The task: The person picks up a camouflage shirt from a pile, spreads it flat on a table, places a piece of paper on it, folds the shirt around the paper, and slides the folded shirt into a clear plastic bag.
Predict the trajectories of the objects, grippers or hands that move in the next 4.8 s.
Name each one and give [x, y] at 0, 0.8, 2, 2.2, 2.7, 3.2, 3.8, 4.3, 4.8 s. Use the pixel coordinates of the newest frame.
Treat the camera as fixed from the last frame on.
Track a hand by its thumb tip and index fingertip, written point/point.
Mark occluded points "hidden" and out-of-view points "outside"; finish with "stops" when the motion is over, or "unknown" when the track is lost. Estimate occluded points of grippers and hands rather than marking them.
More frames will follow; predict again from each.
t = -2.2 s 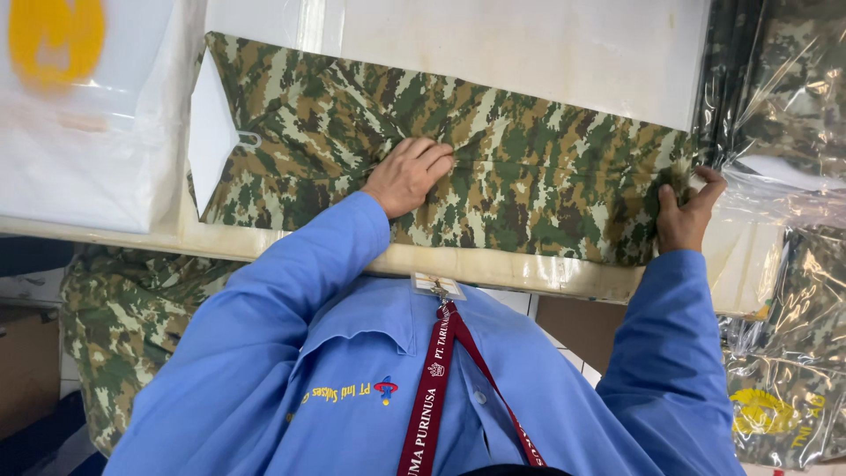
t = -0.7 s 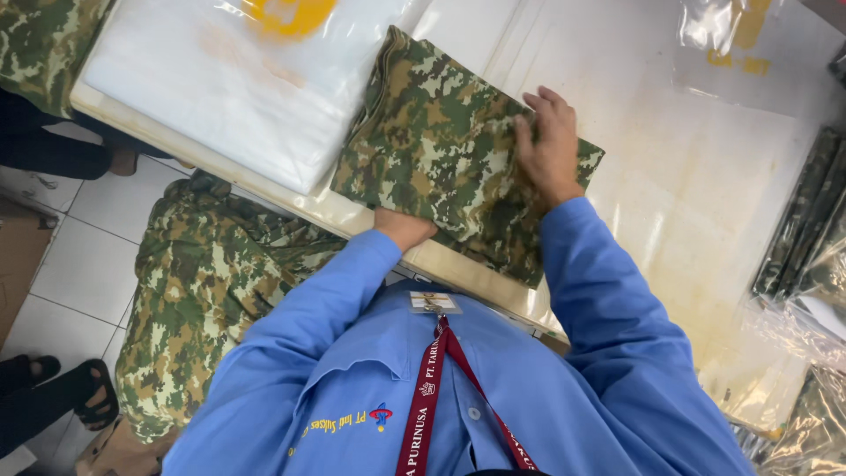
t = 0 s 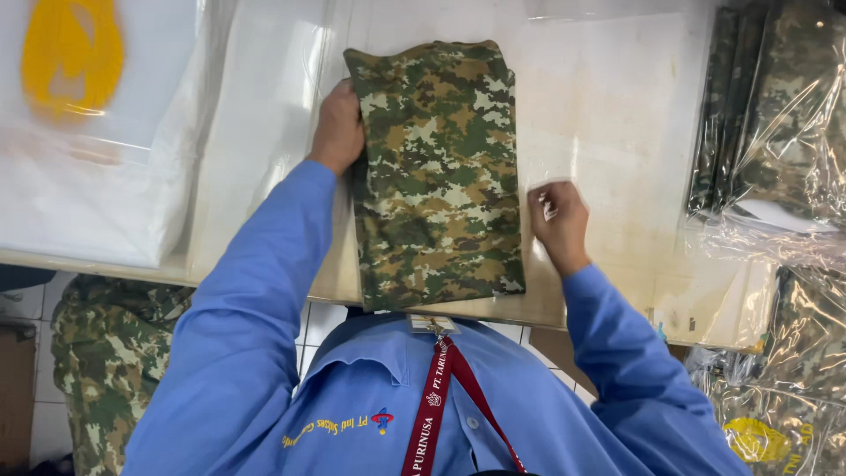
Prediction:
camouflage shirt: [436, 175] [431, 158] [438, 171] [447, 164] [444, 169] [431, 161] [422, 158] [439, 143] [438, 150]
left hand: [362, 117]/[363, 107] [343, 75]/[345, 57] [416, 154]/[414, 135] [442, 146]/[419, 99] [443, 145]/[421, 96] [435, 147]/[412, 100] [367, 78]/[364, 14] [392, 54]/[343, 11] [375, 151]/[420, 122]
right hand: [530, 204]/[533, 205] [504, 50]/[507, 47] [403, 122]/[383, 86] [440, 84]/[418, 53] [460, 23]/[452, 23] [592, 355]/[587, 349] [404, 74]/[392, 56] [504, 48]/[527, 46] [518, 139]/[518, 133]

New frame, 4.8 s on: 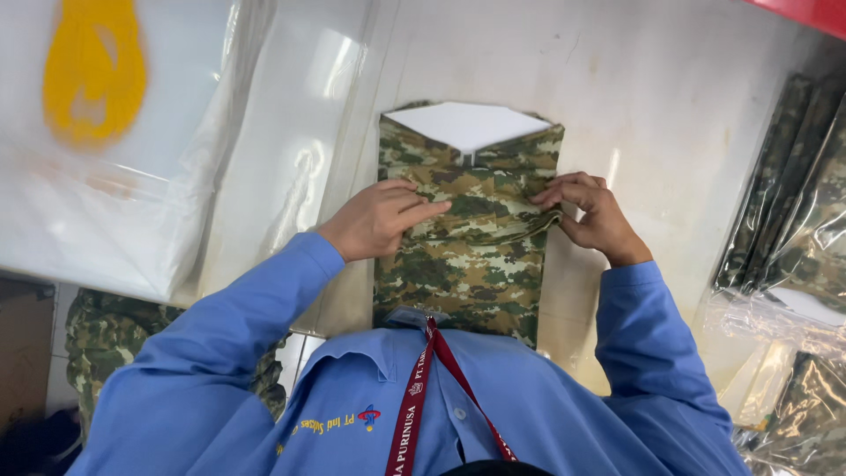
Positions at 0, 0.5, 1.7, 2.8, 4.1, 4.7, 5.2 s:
camouflage shirt: [463, 227] [464, 231] [464, 228] [526, 196] [507, 212] [505, 213] [500, 208]
white paper sheet: [467, 124] [466, 127] [464, 118] [460, 308] [475, 313] [469, 311] [478, 329]
left hand: [398, 223]/[448, 205] [401, 186]/[414, 146] [391, 139]/[398, 111] [456, 398]/[458, 384] [404, 298]/[417, 293] [404, 298]/[416, 292] [411, 329]/[413, 328]
right hand: [548, 220]/[549, 216] [558, 186]/[579, 156] [553, 149]/[553, 148] [403, 262]/[395, 259] [551, 329]/[571, 313] [548, 326]/[546, 317] [549, 337]/[566, 334]

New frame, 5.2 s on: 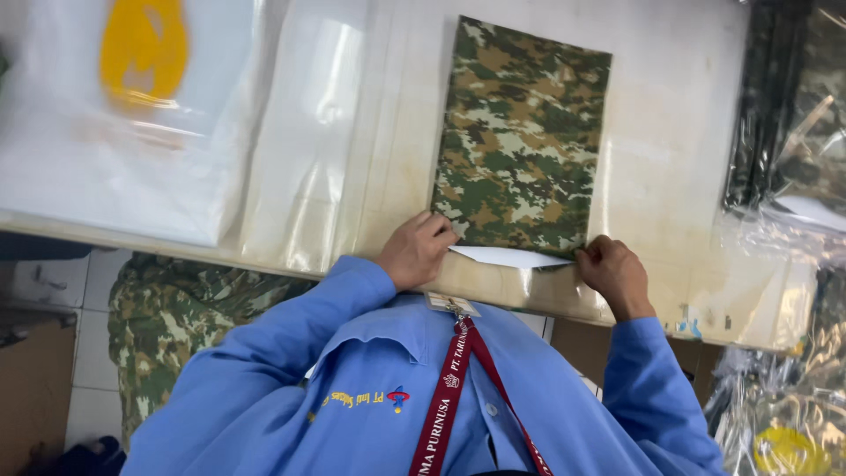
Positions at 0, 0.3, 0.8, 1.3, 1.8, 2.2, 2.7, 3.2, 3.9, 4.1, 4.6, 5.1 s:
camouflage shirt: [521, 143] [528, 152] [528, 153] [535, 160] [535, 158] [535, 157] [534, 155] [532, 157] [583, 152] stops
white paper sheet: [510, 258] [466, 271] [538, 275] [560, 271] [559, 272] [563, 273] [565, 276] [582, 281] [689, 279] stops
clear plastic bag with yellow emblem: hidden hidden hidden [168, 48] [169, 49] [171, 41] [171, 23] outside [561, 173] [600, 167] [648, 163] [652, 185]
left hand: [448, 255]/[450, 254] [452, 259]/[455, 256] [296, 129]/[290, 125] [214, 97]/[203, 99] [218, 101]/[207, 108] [220, 100]/[206, 99] [140, 78]/[154, 69] [307, 66]/[307, 83] [457, 189]/[427, 154] [495, 208]/[481, 173] [536, 217]/[522, 185] [593, 271]/[598, 241]
right hand: [578, 262]/[594, 260] [483, 240]/[487, 201] [456, 257]/[438, 238] [459, 257]/[446, 237] [458, 257]/[445, 236] [458, 257]/[447, 235] [455, 257]/[445, 233] [457, 258]/[450, 231] [596, 244]/[596, 237] [660, 230]/[663, 225] [676, 258]/[683, 243] [747, 281]/[711, 265]

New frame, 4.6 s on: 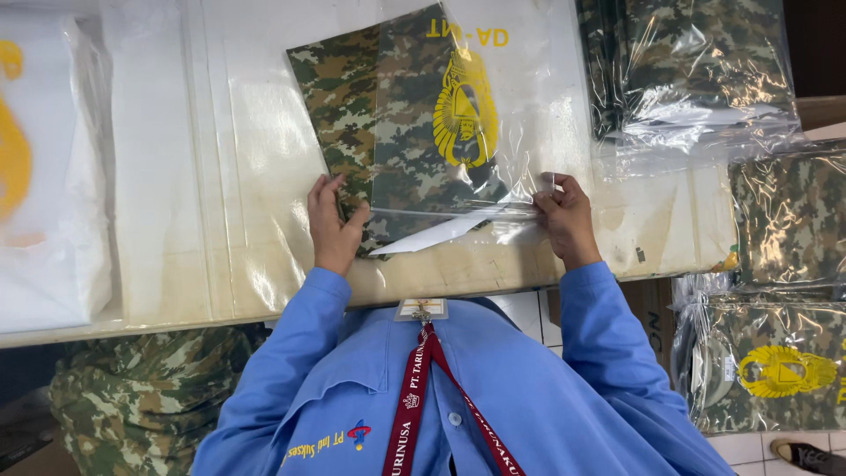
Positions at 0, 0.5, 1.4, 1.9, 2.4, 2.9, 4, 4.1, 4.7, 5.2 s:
clear plastic bag with yellow emblem: [460, 126] [470, 145] [457, 161] [437, 174] [432, 154] [429, 160] [392, 131] [389, 131] [375, 113] [380, 173]
left hand: [365, 213]/[343, 187] [437, 247]/[434, 216] [490, 270]/[499, 223] [447, 213]/[446, 231] [477, 217]/[471, 220] [501, 239]/[499, 240] [409, 275]/[407, 282] [407, 279]/[405, 288] [337, 212]/[299, 169] [302, 178]/[279, 146]
right hand: [538, 205]/[542, 188] [605, 206]/[574, 201] [502, 224]/[494, 242] [463, 232]/[485, 261] [517, 246]/[517, 238] [504, 249]/[489, 230] [367, 225]/[351, 186] [364, 224]/[350, 185] [492, 125]/[459, 105] [404, 243]/[392, 194]

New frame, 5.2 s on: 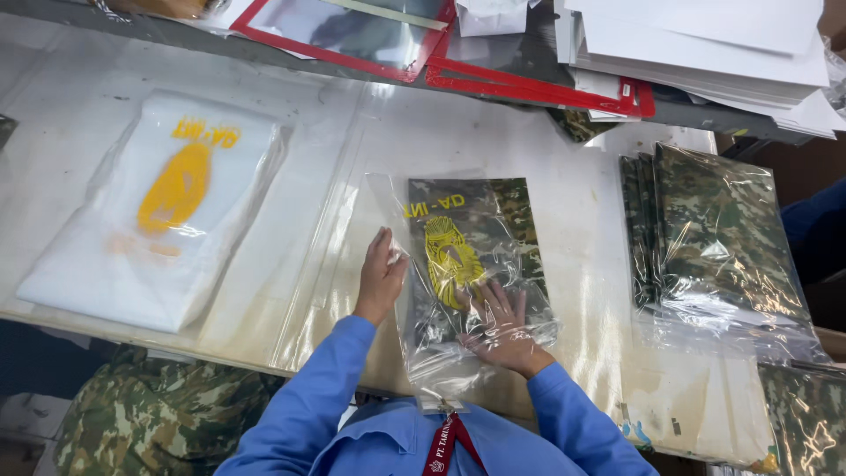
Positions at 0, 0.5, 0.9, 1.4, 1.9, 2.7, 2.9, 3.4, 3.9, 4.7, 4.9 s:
camouflage shirt: [478, 258] [478, 258] [478, 258] [478, 258] [478, 258] [478, 258] [478, 258] [478, 258] [478, 258] [495, 277] [494, 270]
white paper sheet: [476, 343] [476, 343] [476, 343] [476, 343] [476, 343] [476, 343] [476, 343] [476, 343] [476, 343] [538, 345] [536, 339]
clear plastic bag with yellow emblem: [456, 280] [444, 224] [447, 218] [453, 217] [465, 240] [458, 188] [442, 159] [429, 119] [432, 139] [456, 145] [456, 154]
left hand: [406, 264]/[394, 237] [421, 313]/[400, 275] [459, 322]/[460, 320] [445, 298]/[438, 278] [451, 347]/[442, 278] [440, 293]/[410, 253] [437, 247]/[408, 220] [443, 202]/[417, 170] [457, 258]/[441, 229] [521, 217]/[515, 174] [505, 206]/[505, 195]
right hand: [459, 344]/[460, 300] [443, 269]/[461, 237] [443, 283]/[445, 249] [463, 280]/[488, 238] [470, 333]/[479, 290] [492, 289]/[507, 247] [484, 241]/[498, 203] [449, 180]/[469, 140] [486, 226]/[484, 190] [550, 216]/[565, 210] [534, 224]/[536, 210]

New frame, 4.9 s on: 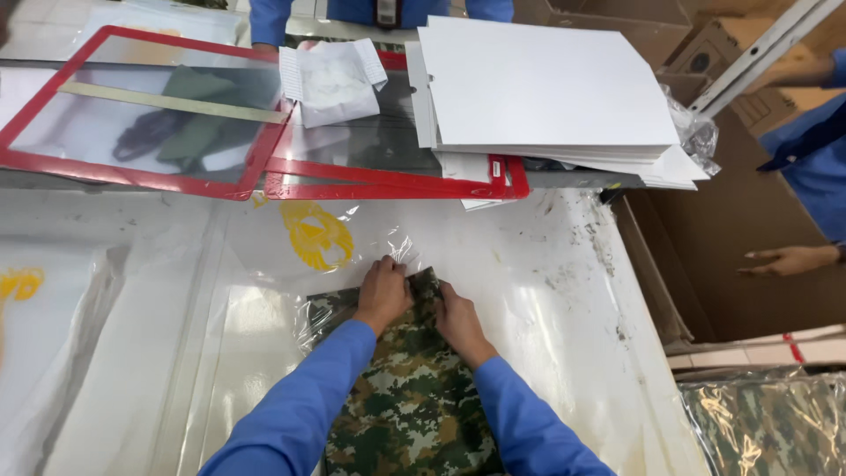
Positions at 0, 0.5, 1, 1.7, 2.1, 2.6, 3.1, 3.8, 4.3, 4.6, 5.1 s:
camouflage shirt: [403, 383] [389, 394] [377, 392] [381, 422] [381, 422] [381, 422] [408, 378] [411, 385] [439, 400] [454, 411] [462, 421]
clear plastic bag with yellow emblem: [337, 249] [332, 253] [337, 256] [358, 310] [381, 391] [390, 427] [409, 404] [414, 409] [440, 422] [455, 430] [463, 442]
left hand: [405, 296]/[403, 281] [399, 284]/[397, 280] [395, 320]/[399, 306] [291, 417]/[289, 421] outside outside outside outside outside outside outside
right hand: [439, 311]/[439, 293] [417, 313]/[410, 295] [429, 308]/[424, 305] [459, 398]/[459, 393] outside outside outside outside outside outside outside

